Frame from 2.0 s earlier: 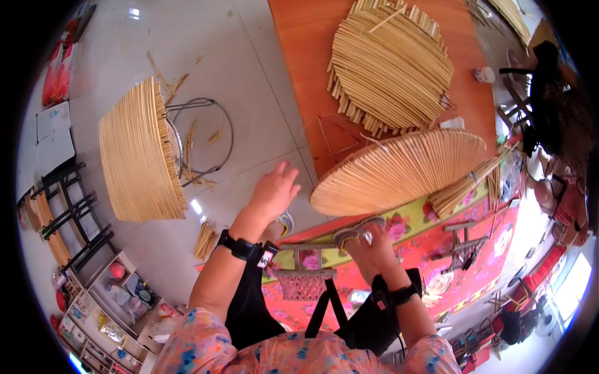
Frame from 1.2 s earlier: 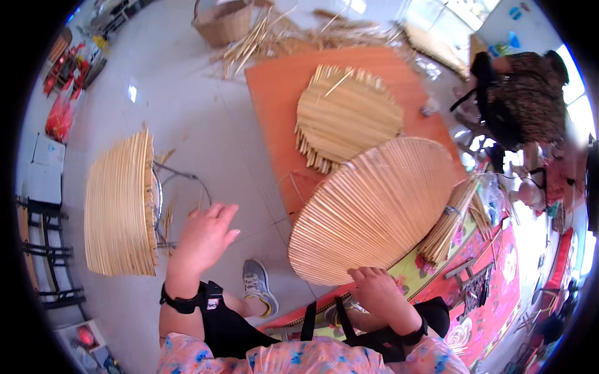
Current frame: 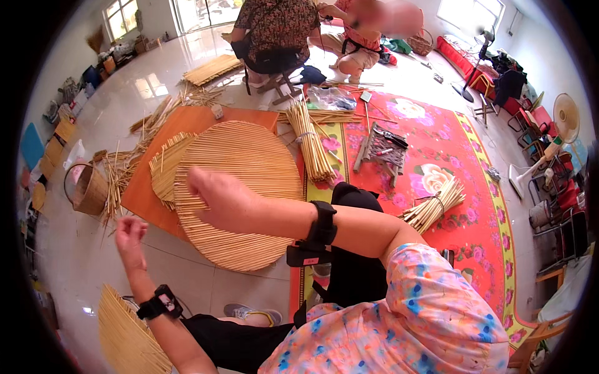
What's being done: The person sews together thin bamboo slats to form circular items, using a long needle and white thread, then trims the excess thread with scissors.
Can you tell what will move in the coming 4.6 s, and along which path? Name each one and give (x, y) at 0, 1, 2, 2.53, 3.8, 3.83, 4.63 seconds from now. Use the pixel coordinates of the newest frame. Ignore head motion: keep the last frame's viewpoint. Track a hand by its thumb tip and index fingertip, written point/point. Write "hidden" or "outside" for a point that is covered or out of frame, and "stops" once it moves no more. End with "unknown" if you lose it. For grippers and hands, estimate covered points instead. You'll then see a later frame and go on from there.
crumpled white-grey wipe: hidden outside outside outside (177, 365) (169, 359) (191, 228)
left hand: (141, 221)/(141, 220) (141, 237)/(118, 226) (135, 219)/(123, 216) outside outside/(180, 372) (171, 369)/(169, 365) (178, 223)/(172, 213)
right hand: (198, 214)/(193, 194) (224, 198)/(202, 179) (225, 245)/(220, 246) (220, 248)/(210, 250) (209, 240)/(202, 241) (207, 238)/(200, 239) (202, 201)/(202, 208)

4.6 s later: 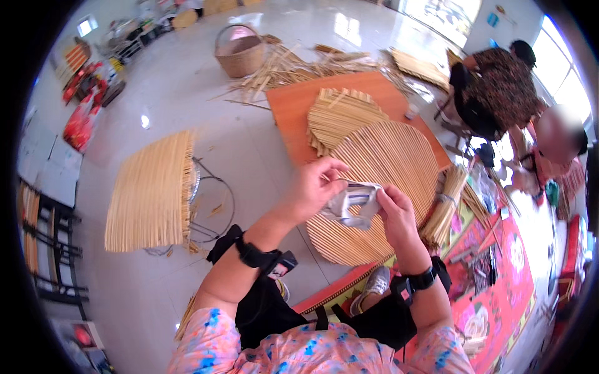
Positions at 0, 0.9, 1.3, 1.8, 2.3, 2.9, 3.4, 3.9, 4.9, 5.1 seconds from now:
crumpled white-grey wipe: (354, 203) (352, 195) (352, 188) (357, 213) (363, 222) (373, 211) (377, 225) (370, 206) (378, 177) (358, 189)
left hand: (347, 186)/(348, 171) (342, 177)/(345, 182) (347, 178)/(351, 183) (353, 193)/(359, 204) (361, 192)/(363, 199) (374, 212)/(371, 203) (372, 216)/(370, 218) (373, 203)/(373, 207) (356, 187)/(358, 197) (359, 191)/(364, 217)
right hand: (378, 190)/(371, 193) (365, 201)/(365, 194) (364, 190)/(349, 187) (358, 191)/(340, 198) (368, 184)/(355, 184) (332, 216)/(330, 206) (331, 236)/(326, 228) (343, 228)/(339, 217) (395, 173)/(360, 165) (373, 185)/(344, 192)

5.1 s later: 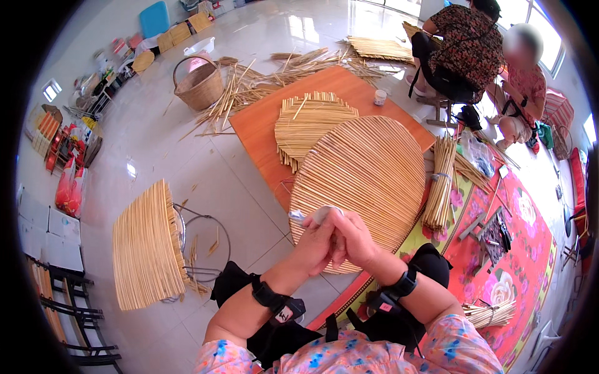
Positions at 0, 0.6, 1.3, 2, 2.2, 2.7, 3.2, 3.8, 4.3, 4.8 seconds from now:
crumpled white-grey wipe: (320, 215) (328, 217) (340, 214) (311, 223) (301, 226) (272, 235) (203, 341) outside outside hidden
left hand: (327, 211)/(340, 236) (346, 220)/(344, 238) (341, 211)/(340, 192) (360, 232)/(358, 217) (343, 218)/(344, 213) (270, 180)/(271, 202) (172, 262)/(182, 283) (236, 350)/(225, 342) (255, 208)/(240, 178) (305, 182)/(288, 172)
right hand: (339, 203)/(312, 216) (345, 216)/(326, 224) (350, 204)/(348, 184) (325, 241)/(319, 225) (322, 245)/(313, 230) (329, 224)/(323, 217) (325, 227)/(320, 224) (361, 196)/(351, 196) (391, 173)/(388, 159) (429, 157)/(430, 144)

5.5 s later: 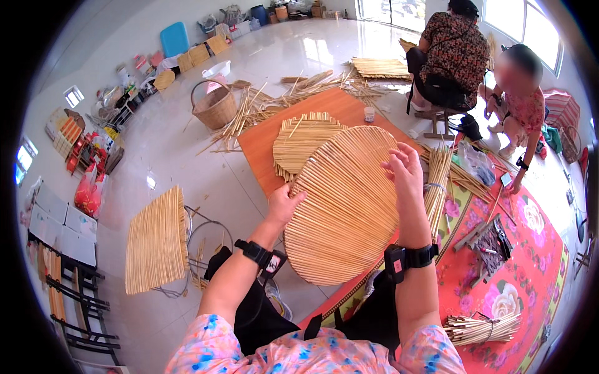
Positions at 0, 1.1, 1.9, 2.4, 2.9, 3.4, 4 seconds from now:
large round bamboo slat tray: (344, 204) (319, 218) (275, 205) (235, 198) (230, 206) (249, 218) (349, 229)
spool of white thread: hidden (341, 257) (341, 257) (336, 257) (389, 246) (402, 267) (402, 267)
left hand: (304, 194)/(303, 187) (269, 255)/(262, 242) (216, 247)/(207, 234) (138, 249)/(125, 237) (124, 254)/(111, 244) (156, 268)/(146, 247) (291, 275)/(281, 259)
right hand: (393, 156)/(397, 146) (378, 204)/(382, 189) (351, 263)/(358, 253) (345, 262)/(341, 256) (389, 248)/(388, 248) (425, 232)/(418, 227) (449, 239)/(448, 228)

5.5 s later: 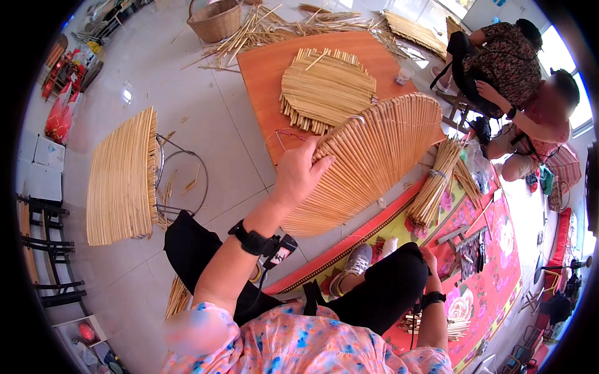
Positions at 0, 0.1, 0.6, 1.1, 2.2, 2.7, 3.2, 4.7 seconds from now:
red-framed eyeglasses: (288, 138) (288, 138) hidden hidden (274, 125) (251, 123) (280, 373) hidden
left hand: (336, 157)/(328, 140) (333, 152)/(324, 137) (310, 134)/(301, 127) (309, 129)/(305, 127) (262, 115)/(262, 112) (209, 110)/(215, 110) (166, 326)/(144, 310) unknown
right hand: (417, 256)/(419, 250) (422, 255)/(423, 251) (433, 237)/(433, 232) (447, 206)/(448, 200) (441, 185)/(440, 179) (410, 195)/(410, 173) (414, 340)/(388, 326) unknown

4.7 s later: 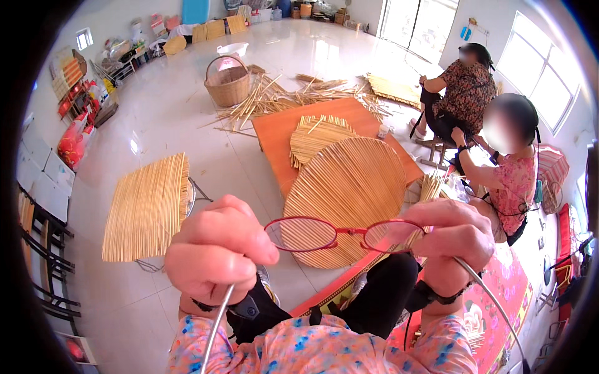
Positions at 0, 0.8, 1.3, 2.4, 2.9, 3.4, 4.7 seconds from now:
red-framed eyeglasses: (346, 234) (343, 339) hidden hidden hidden hidden hidden
left hand: (261, 256)/(244, 271) outside outside unknown
right hand: (445, 299)/(416, 246) (432, 346)/(455, 333) unknown

